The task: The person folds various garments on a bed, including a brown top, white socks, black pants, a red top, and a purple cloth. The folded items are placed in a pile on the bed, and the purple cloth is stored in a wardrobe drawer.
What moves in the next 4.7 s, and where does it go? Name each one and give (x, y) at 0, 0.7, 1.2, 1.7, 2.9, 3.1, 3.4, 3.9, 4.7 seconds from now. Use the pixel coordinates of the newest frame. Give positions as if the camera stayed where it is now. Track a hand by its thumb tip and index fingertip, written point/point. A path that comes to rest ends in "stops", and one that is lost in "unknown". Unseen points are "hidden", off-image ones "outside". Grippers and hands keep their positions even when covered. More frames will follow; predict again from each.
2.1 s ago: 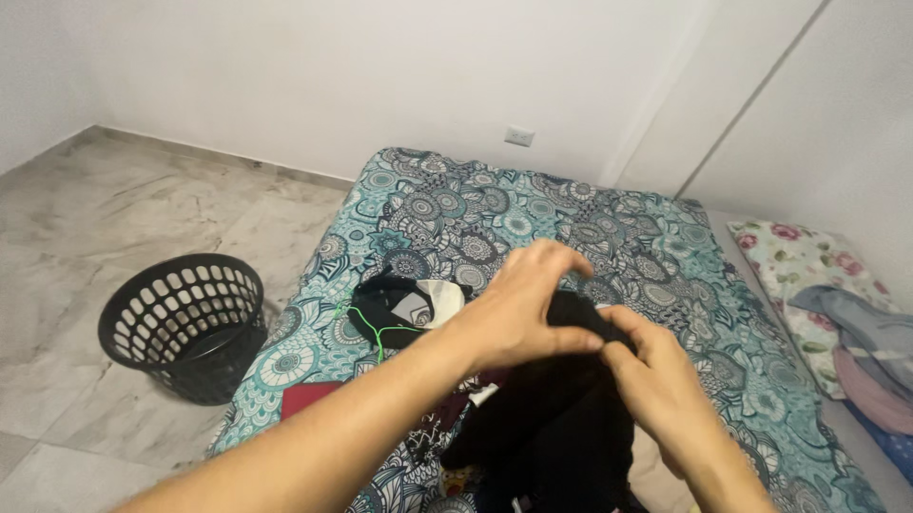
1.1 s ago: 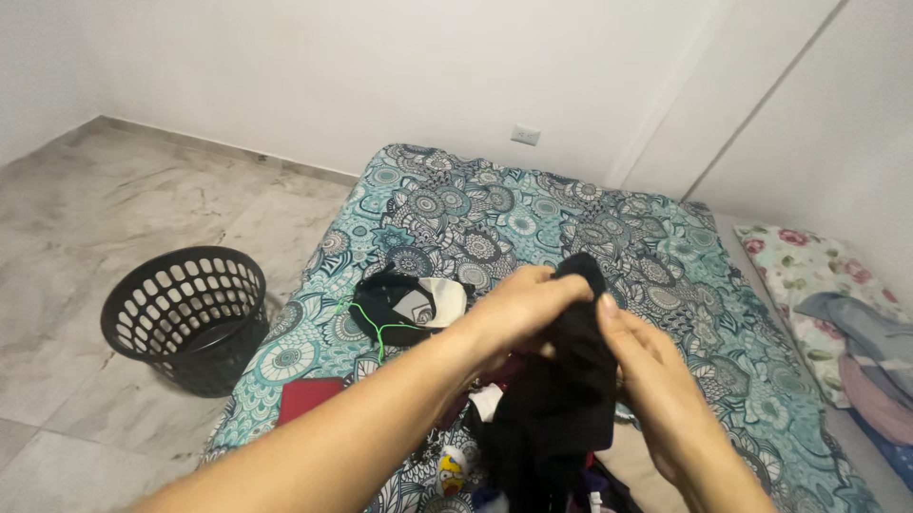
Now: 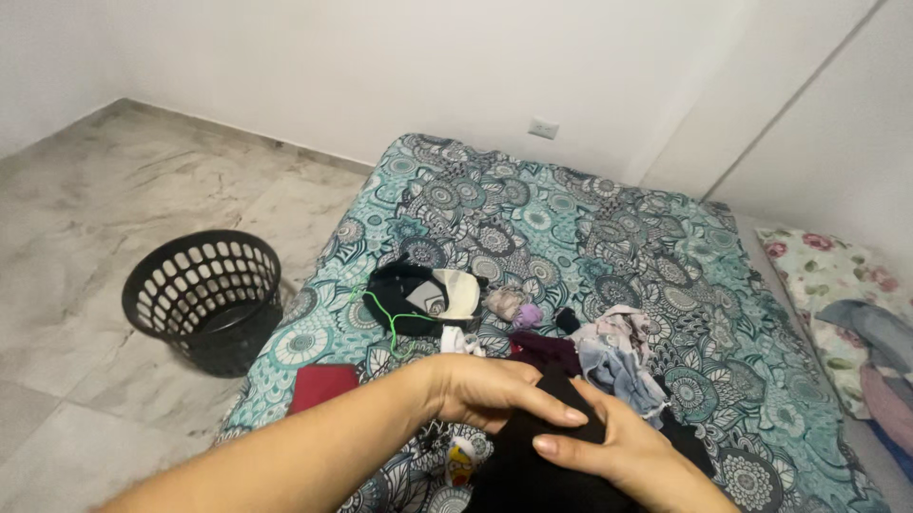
black garment: (539, 459) outside outside outside (319, 413) (289, 448) (297, 434) (302, 406) (327, 401)
left hand: (567, 414)/(574, 426) (505, 477)/(503, 467) outside outside (293, 378)/(309, 380) (293, 421)/(317, 422) (286, 391)/(311, 376) (296, 380)/(303, 363) (320, 394)/(311, 356)
right hand: (543, 449)/(532, 380) (495, 492)/(497, 477) outside/(553, 510) outside/(511, 502) (356, 430)/(371, 410) (342, 414)/(351, 379) (340, 402)/(344, 404) (380, 381)/(400, 374) (386, 436)/(397, 430)

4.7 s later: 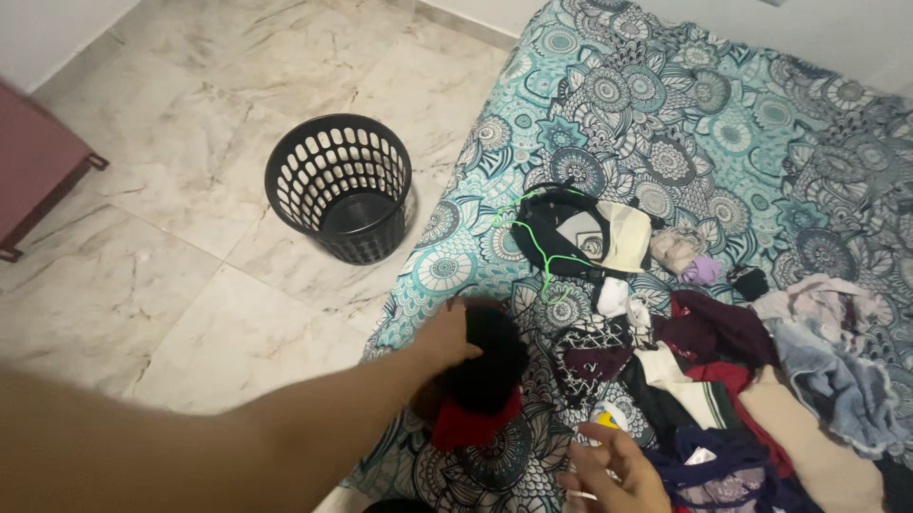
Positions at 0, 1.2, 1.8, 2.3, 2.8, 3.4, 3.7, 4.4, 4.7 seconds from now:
black garment: (485, 359) (497, 376) stops
lilac lace cloth: (725, 493) (725, 493) outside (718, 507) outside outside (868, 510) (895, 472) (912, 471)
left hand: (482, 355)/(468, 304) (617, 509)/(619, 467) outside (759, 511)/(757, 493) outside outside outside outside outside
right hand: (579, 449)/(584, 435) outside/(674, 509) outside outside outside outside outside outside outside

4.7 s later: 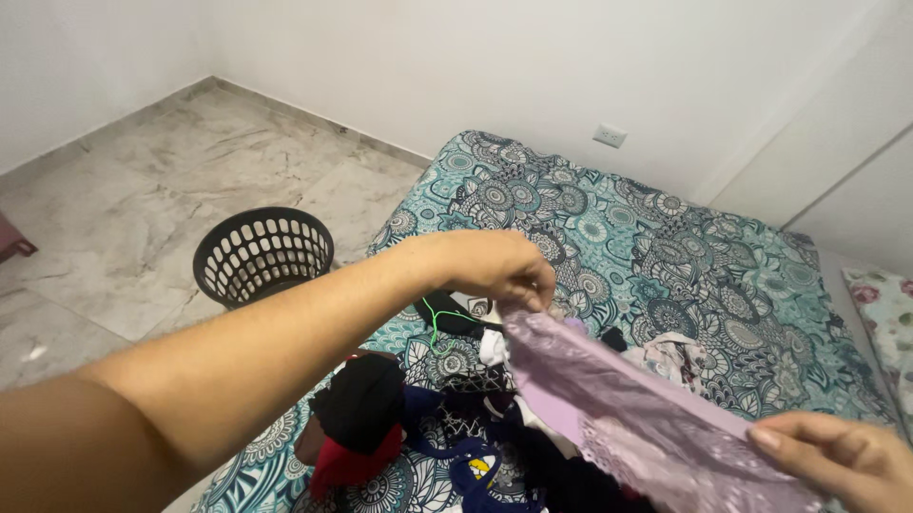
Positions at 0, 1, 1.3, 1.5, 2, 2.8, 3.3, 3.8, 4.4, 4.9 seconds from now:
lilac lace cloth: (628, 420) (634, 410) (689, 449) (680, 457) (605, 427) (616, 368) (621, 385) (682, 427) outside outside
left hand: (538, 314)/(538, 310) (525, 346)/(513, 317) outside/(549, 481) (618, 509)/(625, 501) (633, 412)/(650, 411) (635, 348)/(652, 360) (635, 375)/(638, 360) (694, 409)/(701, 400) outside (782, 474)/(796, 503)
right hand: (773, 445)/(768, 442) (811, 446)/(834, 472) (784, 404)/(789, 421) (748, 406)/(750, 414) (666, 440)/(684, 399) (638, 354)/(625, 340) (640, 387)/(642, 367) (696, 414)/(698, 396) outside outside/(798, 500)

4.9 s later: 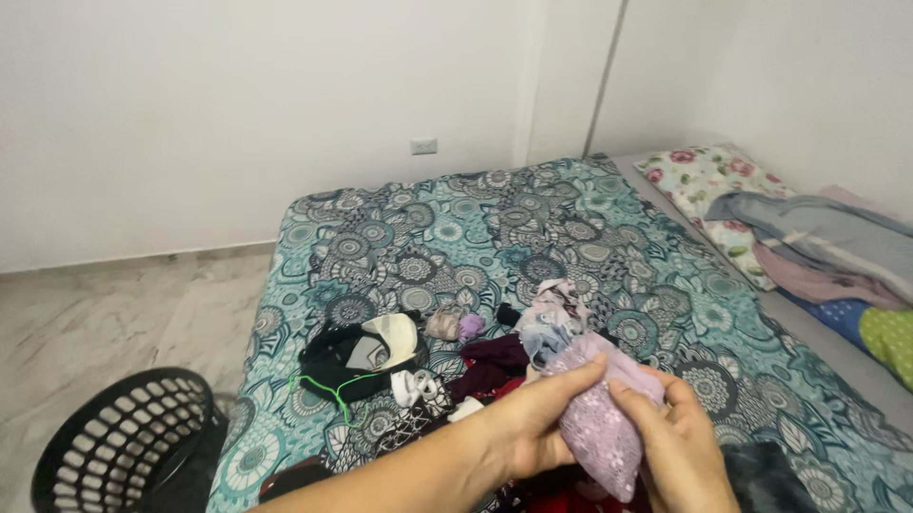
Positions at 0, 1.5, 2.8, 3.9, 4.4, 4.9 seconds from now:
lilac lace cloth: (605, 413) (401, 420) outside outside outside outside
left hand: (595, 362)/(619, 375) (366, 408)/(379, 376) outside outside outside outside
right hand: (621, 390)/(626, 369) (399, 384)/(391, 374) outside (462, 473)/(461, 452) (432, 430)/(425, 437) (417, 488)/(386, 471)

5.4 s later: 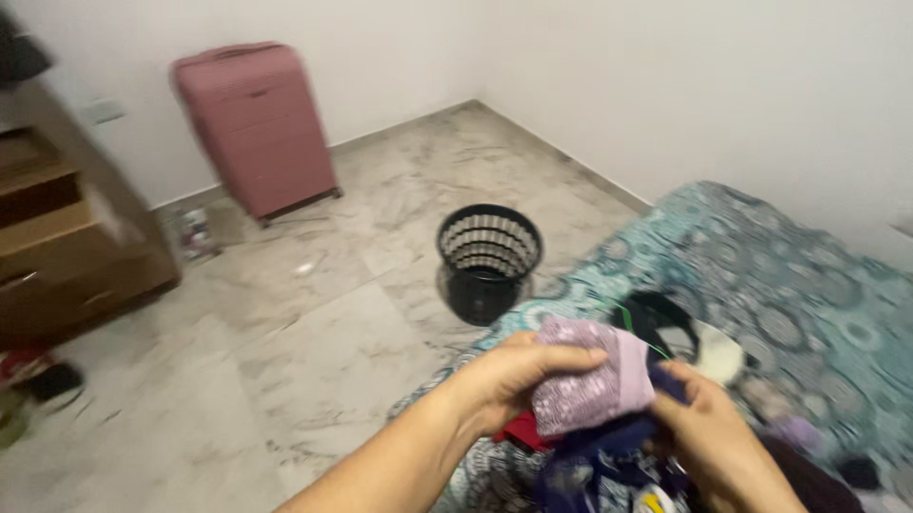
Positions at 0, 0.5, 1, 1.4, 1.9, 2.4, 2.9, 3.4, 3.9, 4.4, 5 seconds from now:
lilac lace cloth: (592, 378) (291, 257) (30, 207) outside outside outside outside outside outside outside outside
navy blue garment: (659, 388) (348, 233) (122, 222) (30, 177) outside (25, 207) outside outside outside outside outside
left hand: (596, 357)/(609, 352) (284, 224)/(316, 218) (39, 177)/(80, 178) outside outside outside outside outside outside outside outside
right hand: (635, 388)/(627, 369) (366, 216)/(359, 211) (114, 192)/(70, 226) (32, 194)/(28, 198) outside (2, 165)/outside outside outside outside outside (13, 181)/(35, 197)

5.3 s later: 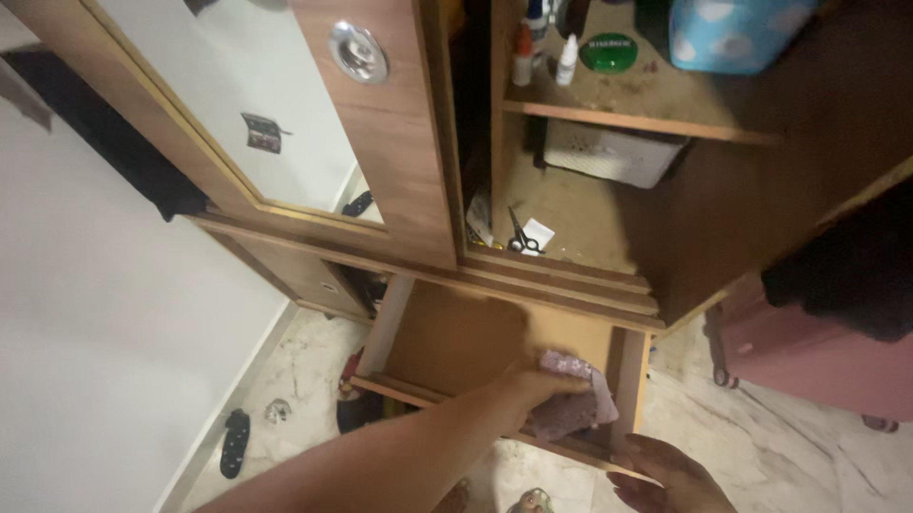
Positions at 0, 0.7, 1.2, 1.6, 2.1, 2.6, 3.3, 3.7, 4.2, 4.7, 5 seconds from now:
lilac lace cloth: (573, 396) (578, 370) (571, 378) (590, 348) (590, 329) (587, 338) (597, 366) (597, 366) (597, 366) (597, 366) hidden
navy blue garment: (576, 418) (583, 392) (588, 384) (578, 383) (578, 383) (578, 383) (578, 383) (578, 383) (578, 383) (578, 383) hidden
left hand: (590, 385)/(582, 374) (592, 358)/(596, 351) (576, 377)/(567, 361) (605, 332)/(604, 333) (587, 328)/(588, 283) (589, 341)/(584, 306) (607, 303)/(609, 257) (626, 407)/(654, 363) outside unknown
right hand: (633, 445)/(625, 441) (632, 397)/(647, 394) (621, 373)/(632, 365) (622, 352)/(626, 347) (592, 332)/(592, 323) (587, 336)/(587, 322) (602, 320)/(630, 282) (613, 429)/(665, 365) outside unknown

